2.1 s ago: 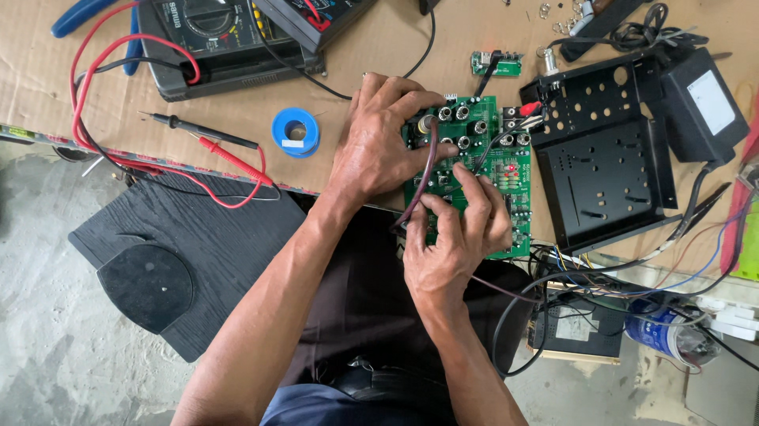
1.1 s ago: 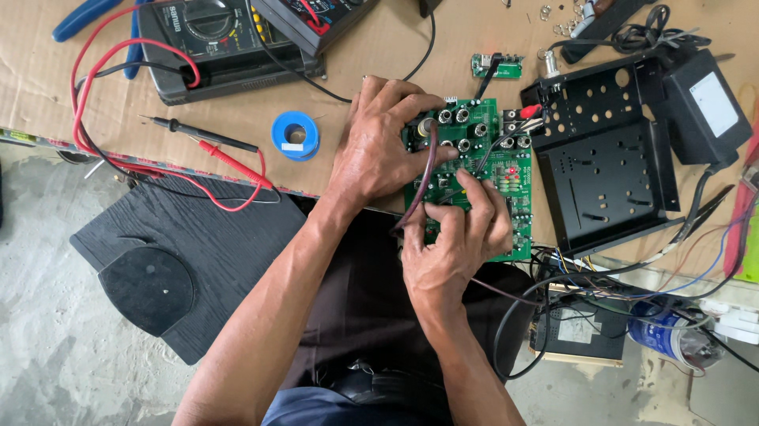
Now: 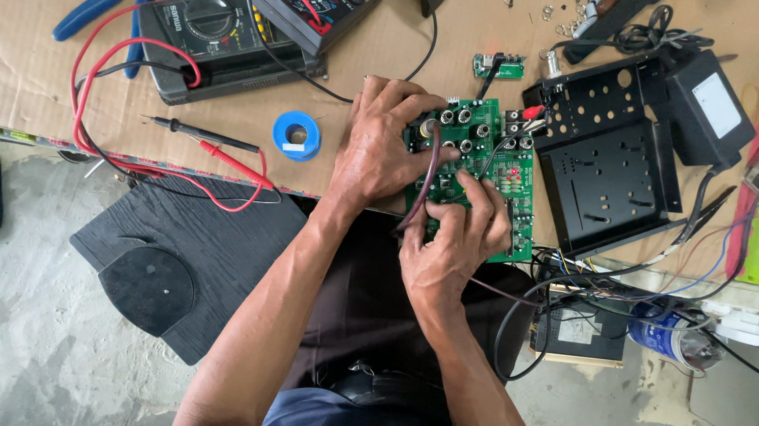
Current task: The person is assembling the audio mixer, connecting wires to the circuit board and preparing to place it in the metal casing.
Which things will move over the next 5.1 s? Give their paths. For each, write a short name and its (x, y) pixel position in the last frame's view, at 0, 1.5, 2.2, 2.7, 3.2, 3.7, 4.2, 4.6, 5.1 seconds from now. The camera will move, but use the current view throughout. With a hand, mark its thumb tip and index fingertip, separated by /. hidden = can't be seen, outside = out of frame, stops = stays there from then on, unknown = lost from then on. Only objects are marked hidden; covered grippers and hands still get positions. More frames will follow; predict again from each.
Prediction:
large green circuit board: (468, 180) (471, 188) (469, 188) (469, 186) (470, 190) (469, 188) (478, 195) (473, 197) (473, 199)
right hand: (428, 206)/(430, 217) (551, 224)/(533, 211) (517, 239)/(514, 229) (526, 213)/(538, 196) (510, 199)/(535, 182) (504, 186)/(523, 181) (519, 233)/(548, 207) (513, 328)/(518, 308) (667, 359)/(649, 351)

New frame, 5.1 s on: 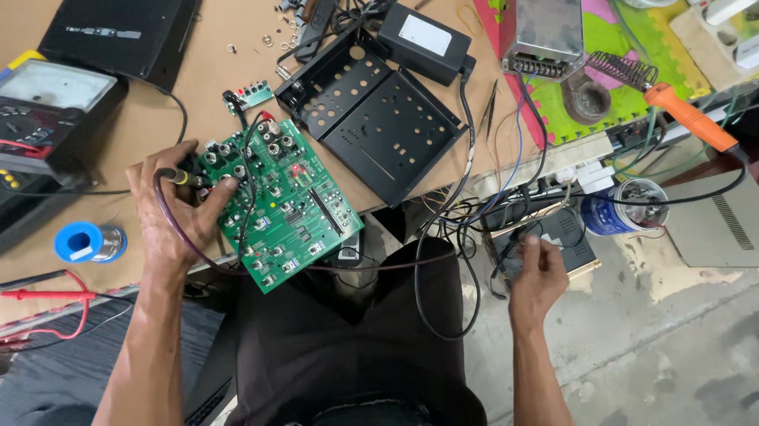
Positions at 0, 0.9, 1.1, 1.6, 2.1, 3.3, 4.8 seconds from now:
large green circuit board: (280, 204) (281, 201) (280, 199) (278, 197) (281, 197) (277, 201) (211, 88)
black power plug with cord: hidden (510, 199) (511, 198) (548, 249) (381, 334) hidden (371, 301)
maroon audio cable: (184, 239) (184, 239) (184, 239) (184, 239) (184, 239) (194, 235) (232, 199)
left hand: (232, 183)/(196, 147) (236, 184)/(195, 144) (235, 185)/(194, 144) (234, 184)/(194, 147) (224, 181)/(181, 146) (187, 157)/(189, 170) (168, 165)/(236, 212)
right hand: (535, 239)/(526, 240) (493, 195)/(504, 203) (502, 203)/(512, 209) (559, 249)/(565, 255) (373, 356)/(380, 324) (352, 222)/(353, 215) outside

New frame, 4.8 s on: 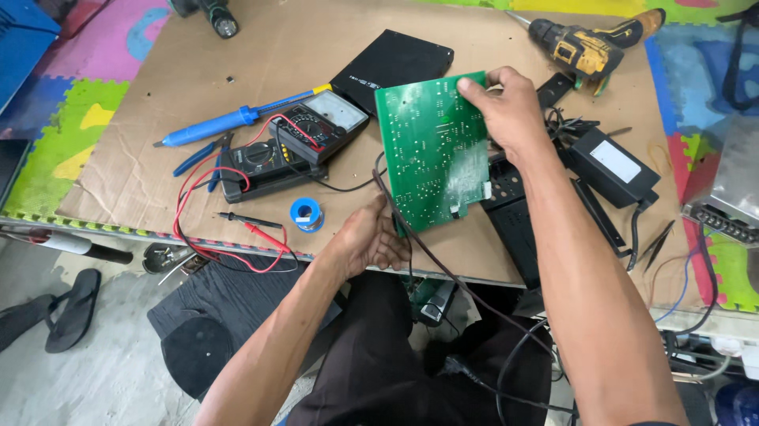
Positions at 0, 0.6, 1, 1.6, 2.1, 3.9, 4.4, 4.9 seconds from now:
blue solder spool: (306, 214) (316, 215) (333, 214) (448, 192) (460, 168) hidden hidden hidden
maroon audio cable: (409, 232) (428, 260) stops
left hand: (381, 191)/(408, 243) (327, 220)/(312, 200) (328, 184)/(331, 181) (450, 148)/(452, 167) (476, 124)/(461, 145) (451, 156)/(445, 154) stops
right hand: (461, 85)/(472, 88) (455, 87)/(464, 105) (461, 86)/(483, 98) (500, 124)/(486, 123) (487, 144)/(482, 133) unknown

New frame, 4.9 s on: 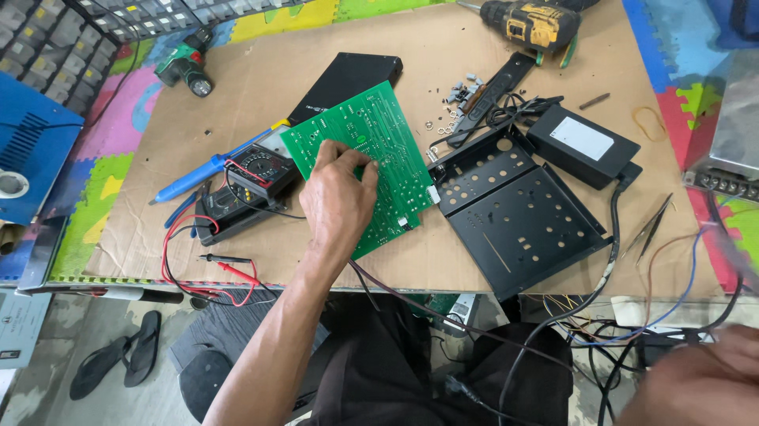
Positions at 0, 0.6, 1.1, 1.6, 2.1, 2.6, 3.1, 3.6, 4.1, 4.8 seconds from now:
orange soldering iron: hidden (471, 227) (459, 221) (455, 218) (454, 217) (454, 219) (458, 219) (467, 216) stops
left hand: (374, 164)/(369, 167) (374, 173)/(370, 171) (377, 174)/(372, 172) (375, 174)/(371, 172) (376, 173)/(372, 172) (378, 173)/(372, 173) (376, 170)/(372, 169) (377, 169)/(374, 169) (387, 159)/(386, 157) (387, 162)/(386, 160)
right hand: (751, 322)/(704, 341) (471, 227)/(473, 214) (458, 223)/(464, 208) (453, 221)/(460, 206) (451, 220)/(458, 205) (451, 222)/(457, 207) (455, 222)/(460, 207) (468, 222)/(468, 208) (479, 221)/(470, 210) (476, 218)/(466, 207)

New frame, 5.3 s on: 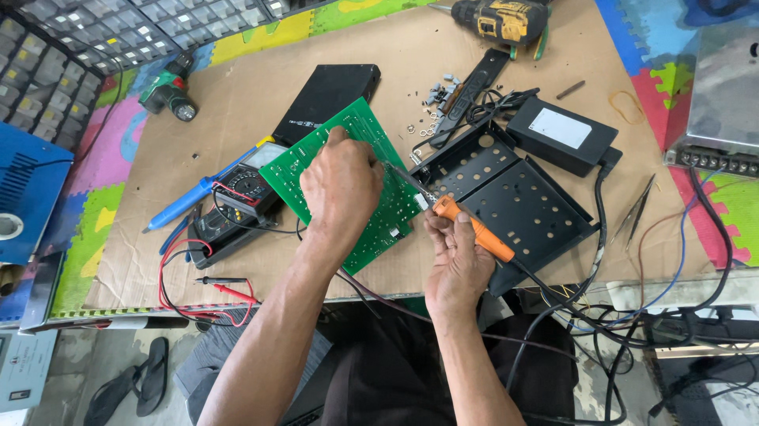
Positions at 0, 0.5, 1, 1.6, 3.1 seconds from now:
large green circuit board: (344, 183) (344, 183) (344, 183) (344, 183) (360, 195)
orange soldering iron: (459, 218) (457, 219) (459, 220) outside hidden
left hand: (372, 175)/(370, 172) (374, 174)/(373, 171) (372, 171)/(371, 169) (378, 175)/(376, 177) (305, 242)/(303, 236)
right hand: (461, 220)/(454, 210) (458, 221)/(452, 215) (461, 220)/(454, 214) outside/(738, 251) (371, 136)/(354, 91)

